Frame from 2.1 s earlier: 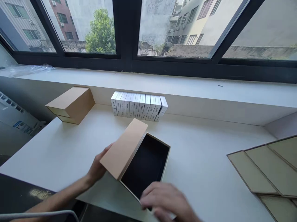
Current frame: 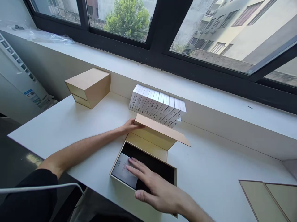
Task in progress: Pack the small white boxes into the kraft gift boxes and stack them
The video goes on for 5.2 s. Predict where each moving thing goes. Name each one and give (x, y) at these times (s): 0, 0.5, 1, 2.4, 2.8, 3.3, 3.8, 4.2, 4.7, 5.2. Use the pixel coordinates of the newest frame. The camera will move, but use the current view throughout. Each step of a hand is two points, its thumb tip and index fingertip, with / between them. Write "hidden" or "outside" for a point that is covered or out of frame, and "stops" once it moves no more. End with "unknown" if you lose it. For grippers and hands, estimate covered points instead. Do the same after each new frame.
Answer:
kraft gift box: (148, 157) (147, 165) (147, 167) (148, 167) (147, 168) (145, 161) (146, 160) (147, 168) (147, 169) (146, 163)
small white box: (176, 122) (180, 123) (187, 128) (129, 175) stops
small white box: (181, 109) (181, 109) (181, 109) (181, 109) (198, 118) (188, 197) (151, 193) (158, 194) stops
small white box: (171, 121) (171, 121) (171, 121) (171, 121) (171, 121) (171, 121) (171, 121) (171, 121) (177, 123) (220, 156)
right hand: (136, 198)/(127, 169) (177, 121)/(181, 117) (192, 130)/(194, 127) (181, 109)/(183, 106) (211, 119)/(208, 115) (165, 163)/(173, 171) (145, 189)/(143, 177) (179, 119)/(178, 121) (178, 126)/(180, 122) (217, 169)/(233, 161)

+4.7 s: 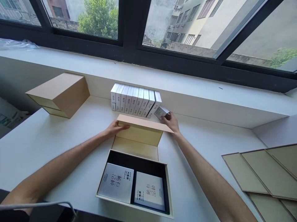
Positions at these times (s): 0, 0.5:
kraft gift box: (137, 166) (136, 160)
small white box: (161, 113) (197, 138)
right hand: (162, 116)/(164, 112) (196, 150)/(208, 139)

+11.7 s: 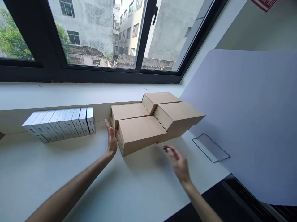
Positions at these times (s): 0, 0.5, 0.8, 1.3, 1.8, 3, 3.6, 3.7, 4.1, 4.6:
kraft gift box: (179, 116) (188, 115) (122, 161) (67, 193) (71, 204) (80, 184) (82, 175) (82, 178) (82, 189) (82, 187)
small white box: (90, 116) (90, 116) (90, 116) (90, 116) (90, 116) (52, 176) outside outside outside outside
small white box: (92, 128) (92, 128) (92, 128) (92, 128) (92, 128) (92, 128) (92, 128) (92, 128) (90, 121) (100, 119)
left hand: (113, 125)/(107, 118) (187, 125)/(170, 112) (73, 220)/(71, 173) (12, 216)/(13, 213) outside/(15, 192) (51, 156)/(55, 151) (51, 150)/(55, 147) (52, 149)/(55, 147) (52, 152)/(56, 149) (51, 152)/(56, 150)

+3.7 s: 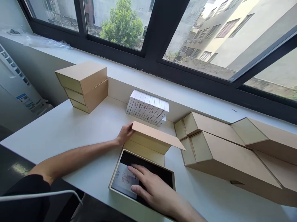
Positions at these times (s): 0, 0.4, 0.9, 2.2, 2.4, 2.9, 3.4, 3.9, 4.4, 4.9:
kraft gift box: (145, 165) (146, 175) (147, 173) (144, 167) (145, 166) (146, 172) (148, 172) (144, 164) (145, 166) (146, 169)
small white box: (162, 121) (163, 121) (169, 124) (149, 193) (150, 193) (159, 196) (159, 196) hidden hidden hidden
small white box: (166, 109) (166, 109) (166, 109) (166, 109) (166, 109) (166, 110) (180, 113) (154, 194) (150, 194) (163, 195)
right hand: (134, 186)/(129, 169) (166, 118)/(168, 120) (174, 124)/(175, 124) (148, 215)/(141, 192) (144, 221)/(144, 198) (168, 115)/(169, 113) (184, 115)/(185, 109) (174, 219)/(161, 201) (144, 214)/(144, 197) (173, 139)/(166, 137)

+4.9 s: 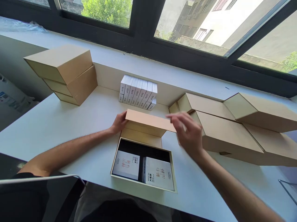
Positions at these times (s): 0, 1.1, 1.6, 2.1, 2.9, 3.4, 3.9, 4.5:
kraft gift box: (144, 151) (143, 146) (142, 148) (150, 174) (79, 57) (73, 44) stops
small white box: (153, 104) (126, 164) (126, 167) hidden hidden hidden hidden hidden
left hand: (131, 117)/(130, 117) (130, 116)/(130, 115) (131, 117)/(129, 117) (132, 167)/(133, 163) (67, 75)/(61, 39) outside unknown
right hand: (167, 119)/(161, 119) (142, 189)/(138, 168) (140, 167)/(133, 155) (213, 169)/(204, 162) unknown

